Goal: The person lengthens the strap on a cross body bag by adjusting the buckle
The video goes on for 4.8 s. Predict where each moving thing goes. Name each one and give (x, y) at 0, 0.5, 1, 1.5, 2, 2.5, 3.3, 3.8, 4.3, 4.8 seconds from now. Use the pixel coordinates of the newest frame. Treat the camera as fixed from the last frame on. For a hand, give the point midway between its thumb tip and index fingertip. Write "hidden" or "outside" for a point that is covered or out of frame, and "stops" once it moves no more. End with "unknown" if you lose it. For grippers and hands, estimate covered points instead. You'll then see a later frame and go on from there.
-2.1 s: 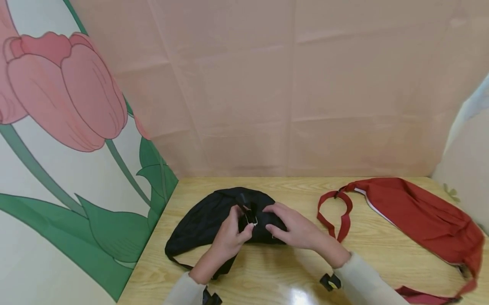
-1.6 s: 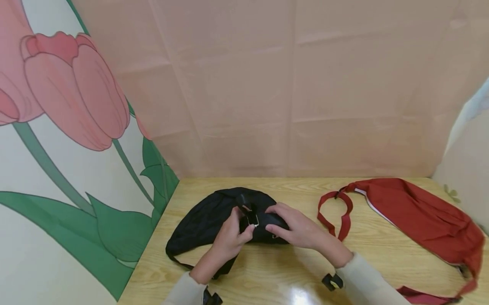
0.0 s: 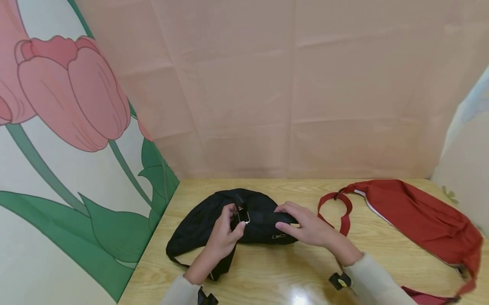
left hand: (251, 215) (251, 214) (249, 215) (247, 215) (248, 215) (246, 215) (244, 215) (244, 214) (241, 214) (239, 213)
right hand: (284, 220) (286, 220) (288, 220) (290, 220) (291, 220) (293, 220) (293, 220) (294, 219) (296, 219) (298, 218)

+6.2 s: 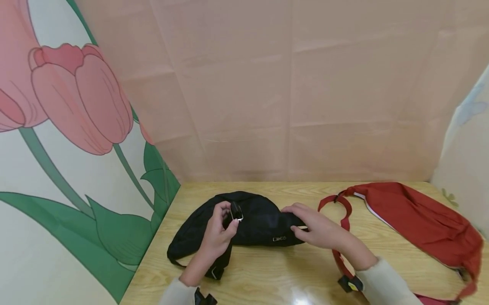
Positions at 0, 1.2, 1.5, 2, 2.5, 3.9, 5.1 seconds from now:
left hand: (243, 214) (251, 217) (251, 217) (249, 216) (247, 215) (245, 214) (258, 219)
right hand: (295, 221) (282, 224) (282, 222) (282, 220) (283, 220) (291, 219) (288, 223)

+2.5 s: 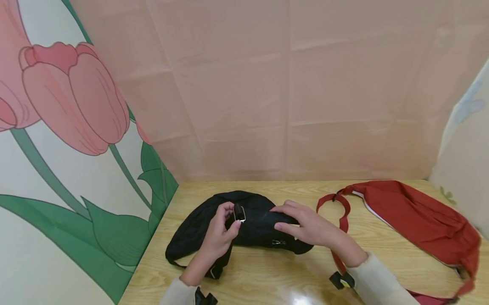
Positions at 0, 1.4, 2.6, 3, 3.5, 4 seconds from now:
left hand: (246, 215) (243, 215) (257, 219) (265, 223) (272, 229) (272, 237)
right hand: (282, 220) (289, 219) (287, 223) (282, 224) (276, 230) (274, 239)

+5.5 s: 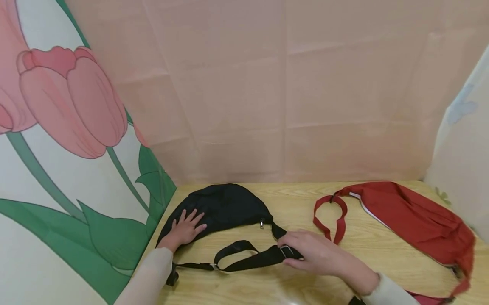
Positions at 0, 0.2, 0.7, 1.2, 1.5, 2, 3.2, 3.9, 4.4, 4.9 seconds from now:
black cross body bag: (212, 209) (208, 206) (201, 204) (198, 203) (198, 202) (198, 202) (197, 208) stops
left hand: (213, 220) (208, 217) (202, 216) (200, 215) unknown
right hand: (290, 256) (293, 257) (307, 268) (315, 285) (317, 290) (315, 275) (416, 267) (456, 293) (462, 300) (437, 291)

